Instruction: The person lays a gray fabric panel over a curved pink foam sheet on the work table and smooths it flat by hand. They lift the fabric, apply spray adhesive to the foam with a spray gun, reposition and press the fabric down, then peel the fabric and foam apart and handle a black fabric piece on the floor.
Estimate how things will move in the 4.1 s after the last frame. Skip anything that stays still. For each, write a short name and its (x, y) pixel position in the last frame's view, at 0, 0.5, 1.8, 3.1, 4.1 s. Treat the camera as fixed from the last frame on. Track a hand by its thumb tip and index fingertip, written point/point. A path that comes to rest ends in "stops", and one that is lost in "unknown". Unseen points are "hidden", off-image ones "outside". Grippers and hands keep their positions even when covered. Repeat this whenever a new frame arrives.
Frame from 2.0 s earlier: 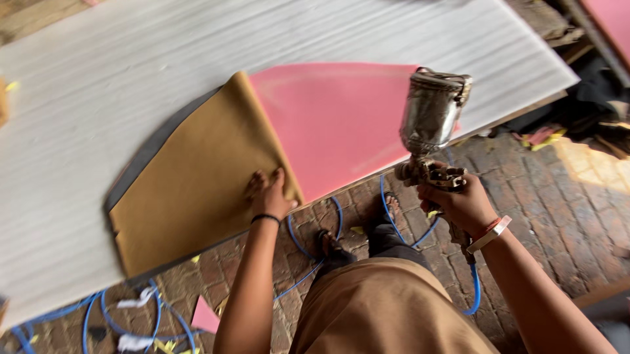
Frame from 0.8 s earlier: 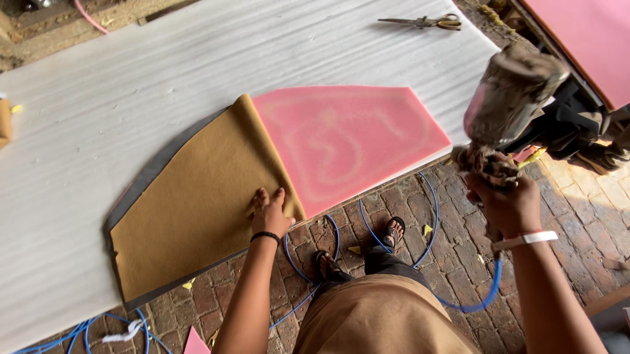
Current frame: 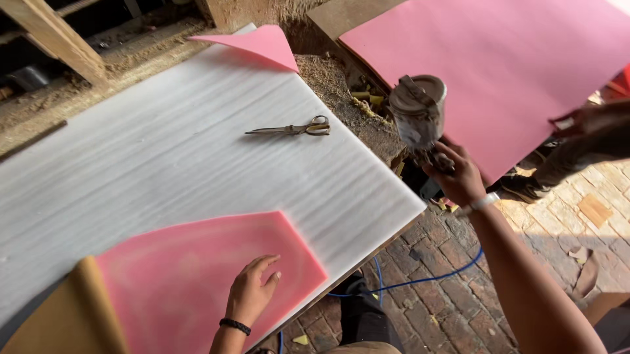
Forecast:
metal spray gun: (421, 123) (372, 102) hidden hidden hidden
gray fabric panel with tan backing: (64, 320) (64, 320) (110, 338) outside (163, 324)
left hand: (278, 274)/(276, 257) (300, 266)/(293, 252) outside (183, 342)/(152, 321) (255, 260)/(235, 242)
right hand: (424, 168)/(435, 142) (383, 132)/(385, 115) (169, 333)/(167, 325) outside (350, 253)/(343, 244)

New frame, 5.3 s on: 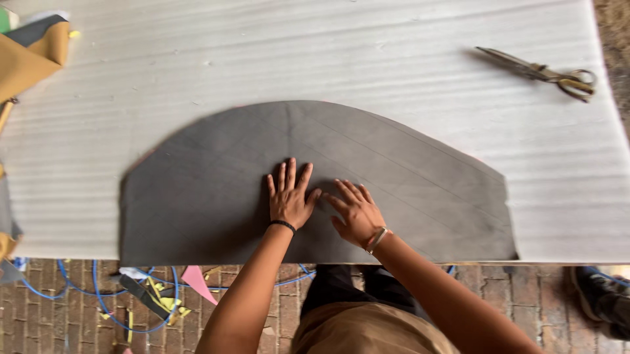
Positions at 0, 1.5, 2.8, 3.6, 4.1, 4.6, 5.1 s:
gray fabric panel with tan backing: (310, 182) (310, 182) (297, 187) (235, 177) (466, 149) (478, 129) (478, 129)
curved pink foam sheet: hidden hidden hidden (213, 255) (205, 235) outside outside
left hand: (319, 191)/(309, 164) (339, 249)/(343, 217) (186, 250)/(196, 239) outside (167, 145)/(154, 121) (294, 222)/(294, 184) (344, 277)/(349, 252)
right hand: (333, 220)/(327, 192) (447, 240)/(496, 235) (338, 252)/(343, 246) (518, 216)/(513, 200) (335, 195)/(350, 174) outside outside

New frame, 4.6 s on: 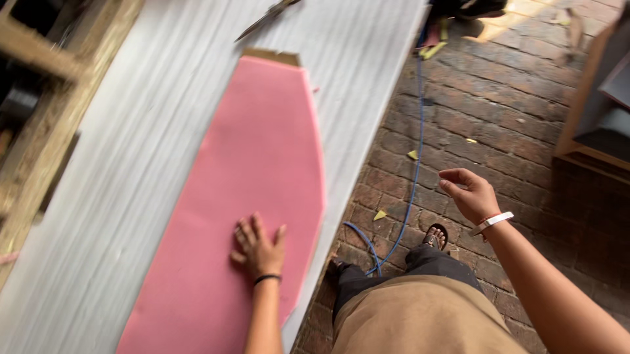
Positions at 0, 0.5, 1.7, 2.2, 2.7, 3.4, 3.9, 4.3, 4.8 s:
left hand: (284, 228)/(252, 214) (349, 204)/(329, 191) (492, 51)/(480, 51) (523, 42)/(506, 47) (518, 53)/(504, 65) (523, 28)/(512, 38) (453, 83)/(442, 89) (446, 104)/(438, 112) (453, 102)/(445, 111)
right hand: (442, 182)/(441, 173) (592, 171)/(587, 165) outside outside outside outside outside outside outside

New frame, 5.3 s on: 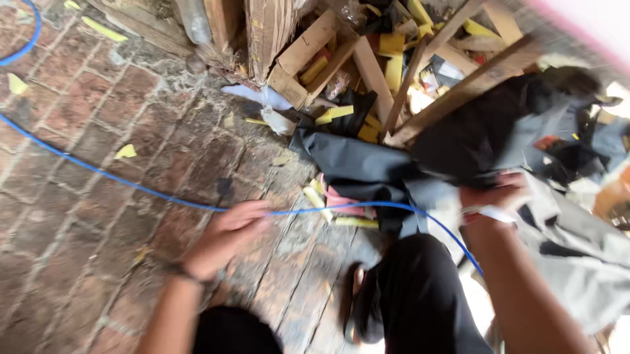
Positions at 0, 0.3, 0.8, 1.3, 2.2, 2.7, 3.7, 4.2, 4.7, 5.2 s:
black fabric piece: (492, 128) (332, 282) hidden hidden hidden hidden hidden hidden hidden hidden
left hand: (263, 223)/(267, 205) (294, 317)/(298, 288) unknown
right hand: (498, 167)/(493, 166) outside outside unknown

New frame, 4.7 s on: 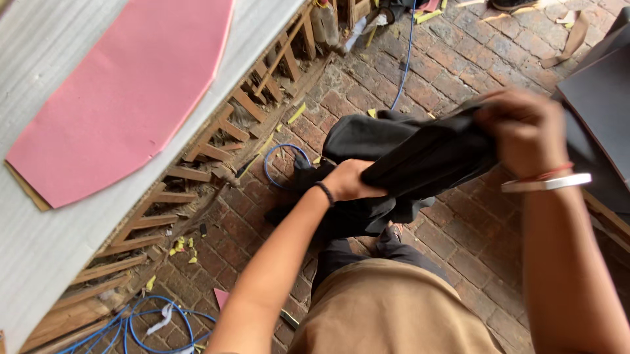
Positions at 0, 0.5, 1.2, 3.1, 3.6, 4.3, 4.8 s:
black fabric piece: (404, 167) (470, 166) (411, 185) (425, 49) (378, 157) (399, 152) (437, 113)
left hand: (382, 194)/(386, 172) (313, 170)/(309, 167) (402, 158)/(398, 142) (210, 130)/(216, 134) (243, 199)/(248, 197) (359, 162)/(362, 157) (289, 175)/(293, 166)
right hand: (496, 124)/(486, 114) outside (432, 145)/(420, 131) outside (517, 183)/(510, 169) (400, 188)/(399, 139) (528, 51)/(545, 23)

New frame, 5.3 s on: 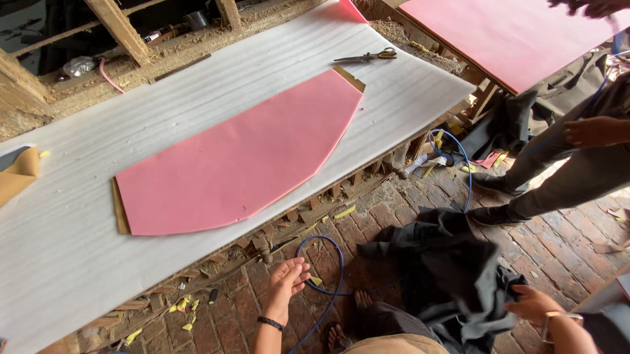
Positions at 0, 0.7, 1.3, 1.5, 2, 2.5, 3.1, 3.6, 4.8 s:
metal spray gun: hidden (427, 34) (427, 34) (427, 34) (427, 42) outside (378, 54) (392, 39) (440, 37)
black fabric piece: (453, 275) (429, 210) stops
metal scissors: (367, 57) (367, 57) (367, 57) (367, 57) (363, 71) (358, 54) stops
left hand: (299, 266)/(302, 261) (302, 182)/(305, 182) (333, 137)/(336, 138) (353, 112)/(355, 116) (357, 86)/(350, 94) (383, 105)/(382, 108) (407, 138)/(401, 137) (431, 111)/(420, 101) (436, 111)/(438, 114)
right hand: (496, 304)/(507, 281) (385, 154)/(384, 150) (438, 104)/(442, 103) (435, 73)/(446, 66) (415, 63)/(433, 43) outside (375, 56)/(391, 33) (408, 82)/(411, 76) (539, 119)/(540, 118)

